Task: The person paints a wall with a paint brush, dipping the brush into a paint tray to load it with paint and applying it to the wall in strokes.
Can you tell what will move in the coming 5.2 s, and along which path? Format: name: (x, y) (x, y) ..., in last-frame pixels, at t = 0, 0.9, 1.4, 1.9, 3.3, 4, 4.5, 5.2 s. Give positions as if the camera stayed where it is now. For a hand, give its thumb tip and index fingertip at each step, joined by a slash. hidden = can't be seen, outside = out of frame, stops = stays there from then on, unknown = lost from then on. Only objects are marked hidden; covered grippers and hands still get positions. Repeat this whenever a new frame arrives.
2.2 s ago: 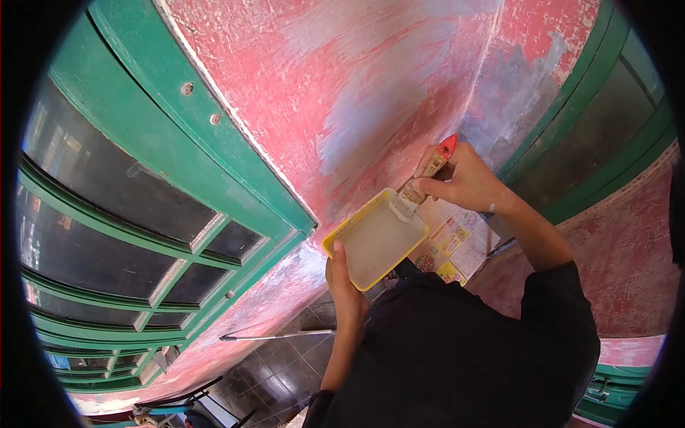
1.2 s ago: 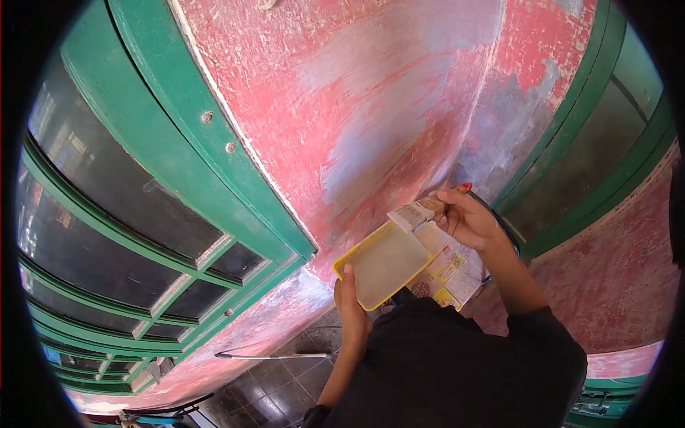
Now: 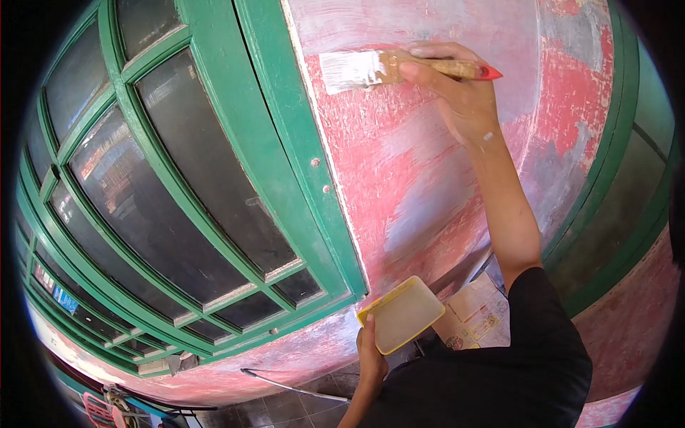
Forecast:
wooden paint brush with red tip: (409, 68) (402, 62) (386, 63) (451, 56) (504, 72) (397, 91) (508, 56) (442, 45)
yellow paint tray: (402, 315) (407, 310) (405, 308) (403, 308) (408, 307) (409, 308) (411, 308) (419, 306)
left hand: (367, 317)/(382, 314) (372, 314)/(385, 309) (370, 312)/(382, 304) (369, 311)/(382, 303) (374, 307)/(388, 301) (375, 307)/(390, 301) (375, 308)/(391, 302) (385, 305)/(400, 299)
right hand: (409, 69)/(414, 51) (398, 64)/(405, 48) (379, 67)/(388, 50) (448, 55)/(455, 45) (499, 69)/(505, 66) (389, 84)/(391, 73) (503, 50)/(505, 51) (419, 40)/(425, 41)

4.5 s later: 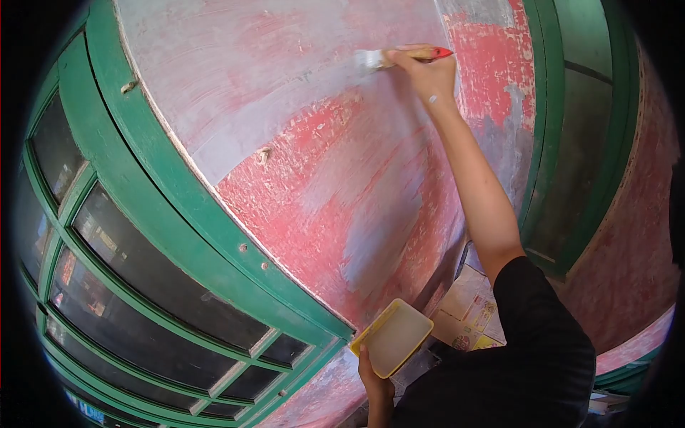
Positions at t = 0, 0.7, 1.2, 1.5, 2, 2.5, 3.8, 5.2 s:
wooden paint brush with red tip: (402, 57) (301, 96) (395, 66) (348, 201) (397, 85) (389, 118) hidden (343, 278)
yellow paint tray: (394, 337) (400, 334) (400, 336) (404, 328) (405, 333) (411, 331) (407, 338) (401, 338)
left hand: (359, 350)/(373, 338) (366, 345)/(381, 333) (368, 347)/(378, 336) (372, 338)/(383, 327) (372, 344)/(385, 333) (377, 340)/(390, 329) (373, 348)/(386, 338) (368, 348)/(380, 337)
right hand: (395, 53)/(399, 53) (274, 104)/(283, 101) (393, 62)/(393, 65) (342, 194)/(346, 200) (391, 82)/(389, 82) (378, 119)/(379, 115) (320, 216)/(315, 221) (343, 279)/(346, 276)

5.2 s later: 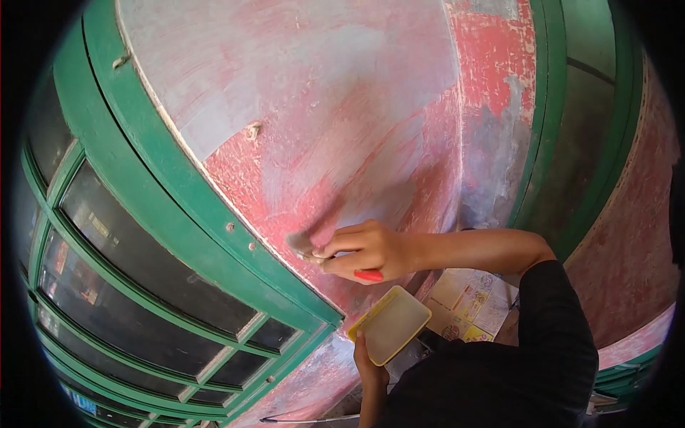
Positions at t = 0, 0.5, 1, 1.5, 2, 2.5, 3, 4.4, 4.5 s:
wooden paint brush with red tip: (333, 260) (378, 106) (418, 63) (333, 46) (340, 17) (379, 0) (317, 34) (385, 249) (395, 245)
right hand: (333, 262)/(336, 258) (368, 105)/(368, 104) (406, 59)/(409, 61) (308, 55)/(317, 46) (336, 18)/(332, 16) outside (294, 40)/(302, 37) (375, 256)/(376, 247) (384, 255)/(387, 246)

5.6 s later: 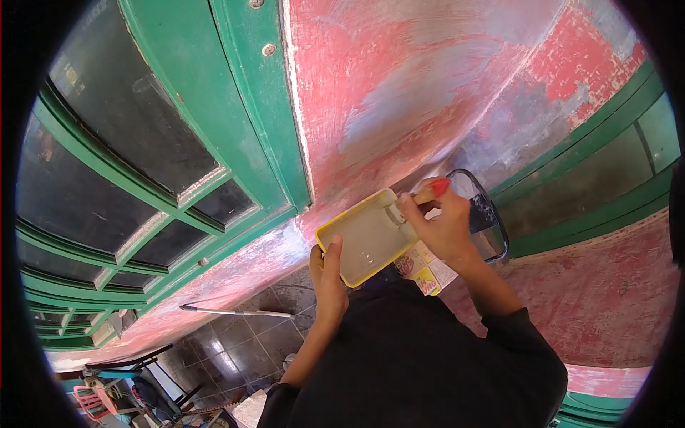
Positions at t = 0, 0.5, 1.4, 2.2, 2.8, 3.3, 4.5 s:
wooden paint brush with red tip: (416, 200) (422, 204) (433, 201) (421, 199) (416, 189) (418, 176) (404, 185)
yellow paint tray: (367, 238) (372, 238) (375, 238) (372, 234) (370, 225) (365, 212) (351, 230)
left hand: (333, 238)/(339, 239) (336, 239)/(343, 240) (337, 239)/(345, 239) (334, 235)/(342, 234) (332, 228)/(341, 224) (326, 218)/(334, 210) (310, 233)/(322, 226)
right hand: (405, 201)/(416, 194) (409, 203)/(420, 199) (434, 193)/(443, 189) (434, 180)/(431, 185) (430, 170)/(424, 181) (420, 177)/(426, 165) (420, 176)/(414, 180)

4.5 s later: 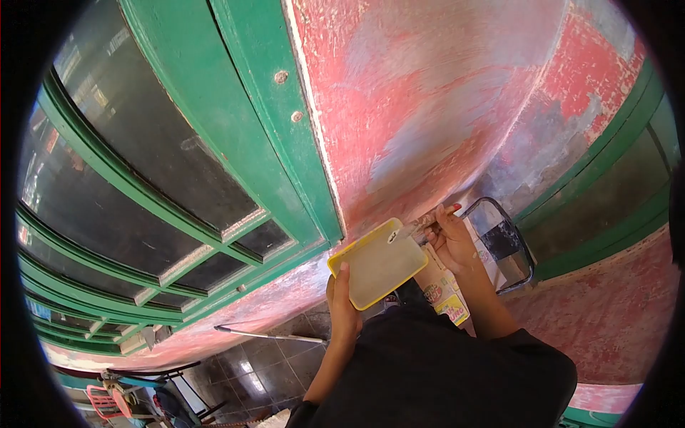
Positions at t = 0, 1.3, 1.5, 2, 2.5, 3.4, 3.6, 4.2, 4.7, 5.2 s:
wooden paint brush with red tip: (426, 221) (477, 25) (433, 2) outside (440, 104) (429, 223) (445, 220) (455, 195) (465, 26) outside
yellow paint tray: (378, 263) (367, 275) (371, 273) (371, 272) (371, 268) (372, 266) (375, 264) (382, 265) (379, 268) (374, 268)
left hand: (341, 266)/(352, 259) (329, 281)/(341, 269) (333, 278)/(346, 268) (333, 277)/(345, 265) (334, 272)/(346, 261) (333, 269)/(346, 258) (338, 267)/(351, 256) (343, 267)/(356, 257) (341, 273)/(354, 262) (335, 275)/(347, 263)
right hand: (440, 212)/(434, 216) (459, 3)/(455, 14) outside/(422, 8) outside (412, 59)/(450, 95) (420, 213)/(432, 215) (437, 208)/(448, 211) (459, 179)/(468, 180) (452, 21)/(477, 12) outside

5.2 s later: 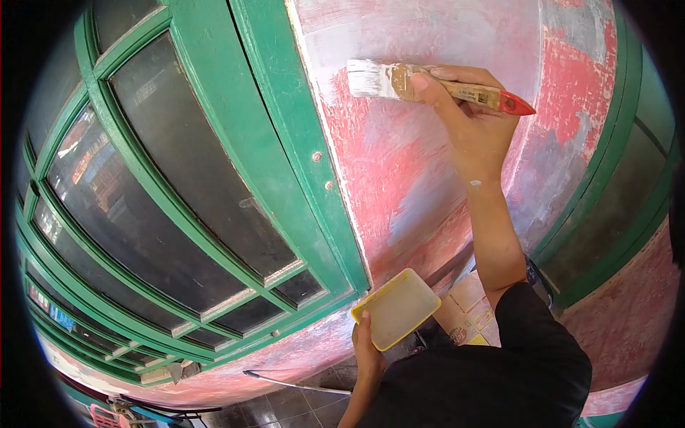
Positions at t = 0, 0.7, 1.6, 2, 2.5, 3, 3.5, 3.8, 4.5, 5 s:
wooden paint brush with red tip: (433, 87) (441, 94) (378, 133) (375, 158) (395, 213) (399, 233) (404, 125) (393, 221) (414, 189) (457, 113)
right hand: (420, 81)/(436, 72) (424, 84)/(440, 80) (367, 112)/(373, 104) (361, 147)/(361, 130) (399, 218)/(383, 206) (398, 228)/(390, 219) (392, 118)/(391, 106) (392, 225)/(383, 219) (402, 212)/(398, 207) (459, 102)/(463, 99)

